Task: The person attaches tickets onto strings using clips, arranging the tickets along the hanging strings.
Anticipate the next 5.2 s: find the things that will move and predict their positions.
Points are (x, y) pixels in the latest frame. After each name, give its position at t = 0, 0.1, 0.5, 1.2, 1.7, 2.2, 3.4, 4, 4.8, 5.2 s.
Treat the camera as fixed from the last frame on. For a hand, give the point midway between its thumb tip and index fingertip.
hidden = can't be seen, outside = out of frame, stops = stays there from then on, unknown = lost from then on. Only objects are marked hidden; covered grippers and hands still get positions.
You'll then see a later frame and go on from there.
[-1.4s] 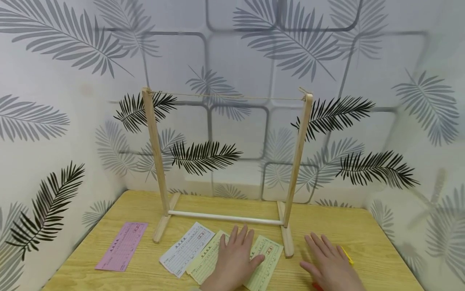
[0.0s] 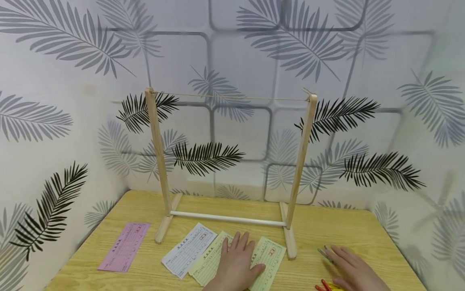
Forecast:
yellow paper ticket: (267, 264) (267, 264) (267, 264) (264, 262) (264, 258) (263, 256) (259, 244) (260, 241) (248, 225) (235, 212)
gray clothespin: (325, 254) (325, 254) (325, 254) (327, 256) (328, 256) (331, 259) (325, 260) (325, 252) (323, 228) (311, 208)
left hand: (259, 245) (259, 246) (259, 247) (259, 249) (258, 245) (256, 239) (252, 228) (251, 226) (242, 211) (229, 200)
right hand: (319, 254) (321, 255) (322, 252) (323, 248) (322, 247) (325, 251) (320, 249) (321, 242) (320, 215) (310, 199)

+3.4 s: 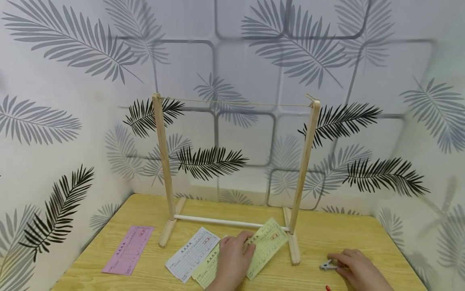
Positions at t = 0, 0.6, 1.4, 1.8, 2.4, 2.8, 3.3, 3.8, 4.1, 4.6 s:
yellow paper ticket: (263, 247) (263, 245) (251, 227) (239, 215) (226, 203) (215, 193) (202, 179) (195, 166) (191, 157) (184, 149)
gray clothespin: (329, 265) (329, 257) (326, 232) (314, 212) (300, 196) (287, 186) (270, 170) (247, 145) (231, 132) (208, 107)
left hand: (255, 232) (254, 230) (246, 215) (233, 204) (220, 194) (210, 186) (197, 173) (191, 160) (186, 153) (180, 146)
right hand: (324, 255) (324, 248) (323, 219) (313, 203) (300, 187) (287, 178) (271, 164) (248, 140) (234, 127) (211, 103)

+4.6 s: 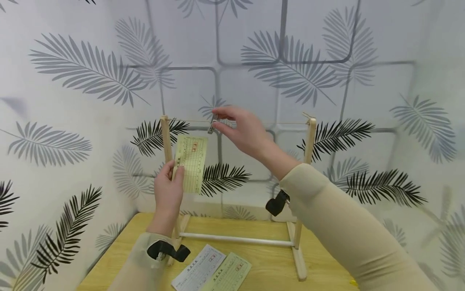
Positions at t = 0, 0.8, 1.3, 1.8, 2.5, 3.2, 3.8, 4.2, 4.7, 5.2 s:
yellow paper ticket: (190, 164) (188, 159) (188, 157) (187, 156) (187, 155) (187, 155) (188, 155) (187, 154) (185, 153) (187, 150)
gray clothespin: (213, 124) (190, 109) (189, 112) (189, 115) (187, 121) stops
left hand: (185, 162) (185, 157) (184, 155) (183, 153) (183, 153) (183, 153) (184, 156) (185, 162) (186, 173) (190, 184)
right hand: (215, 121) (192, 105) (191, 106) (191, 109) (188, 115) (187, 117) (191, 115) (204, 120) (218, 133) (229, 161)

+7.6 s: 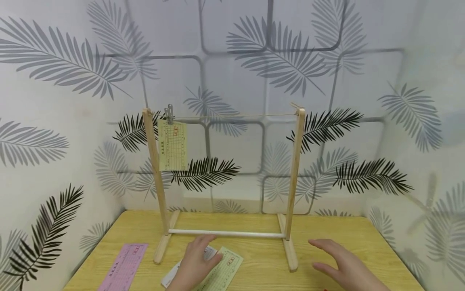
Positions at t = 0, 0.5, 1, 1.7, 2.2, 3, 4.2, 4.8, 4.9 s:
yellow paper ticket: (222, 272) (222, 272) (222, 272) (223, 270) (226, 271) (231, 269) stops
red clothespin: (326, 290) (326, 290) (326, 290) (326, 290) (324, 287) (320, 273) stops
white paper ticket: (174, 275) (174, 275) (174, 275) (174, 275) (174, 275) (174, 275) (180, 268) stops
left hand: (223, 238) (225, 246) (223, 252) (224, 257) (226, 257) (231, 253) (232, 259) (230, 253) (229, 251)
right hand: (304, 244) (318, 262) (326, 272) (322, 277) (319, 271) (313, 259) (317, 260) stops

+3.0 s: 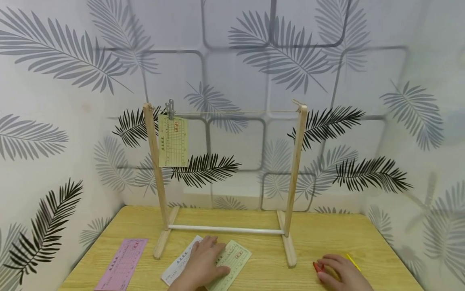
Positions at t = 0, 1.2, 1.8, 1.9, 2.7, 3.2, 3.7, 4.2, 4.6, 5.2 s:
yellow paper ticket: (230, 265) (231, 265) (232, 264) (233, 264) (229, 251) (227, 247) (226, 247) (224, 243) (222, 238) (214, 214)
red clothespin: (319, 269) (320, 272) (319, 272) (320, 272) (321, 272) (319, 271) (319, 257) (318, 245) (312, 229) (288, 186)
white paper ticket: (180, 263) (182, 263) (180, 264) (181, 264) (167, 274) stops
left hand: (230, 249) (231, 255) (229, 249) (228, 247) (221, 237) (220, 234) (219, 232) (218, 229) (215, 226) (207, 205)
right hand: (312, 256) (316, 257) (314, 258) (315, 259) (314, 254) (315, 257) (313, 247) (311, 230) (306, 217) (285, 180)

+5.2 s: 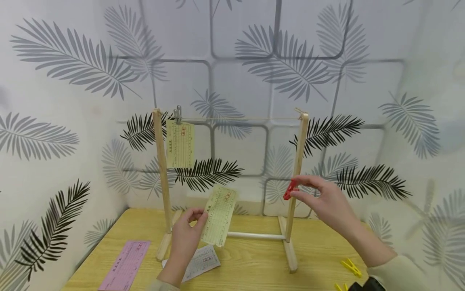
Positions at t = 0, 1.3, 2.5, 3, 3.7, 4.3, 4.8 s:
yellow paper ticket: (218, 216) (212, 168) (211, 157) stops
red clothespin: (290, 189) (234, 119) (214, 110) (213, 114) (211, 118) stops
left hand: (210, 208) (204, 168) (203, 157) stops
right hand: (287, 184) (234, 118) (216, 107) (214, 110) (211, 114) stops

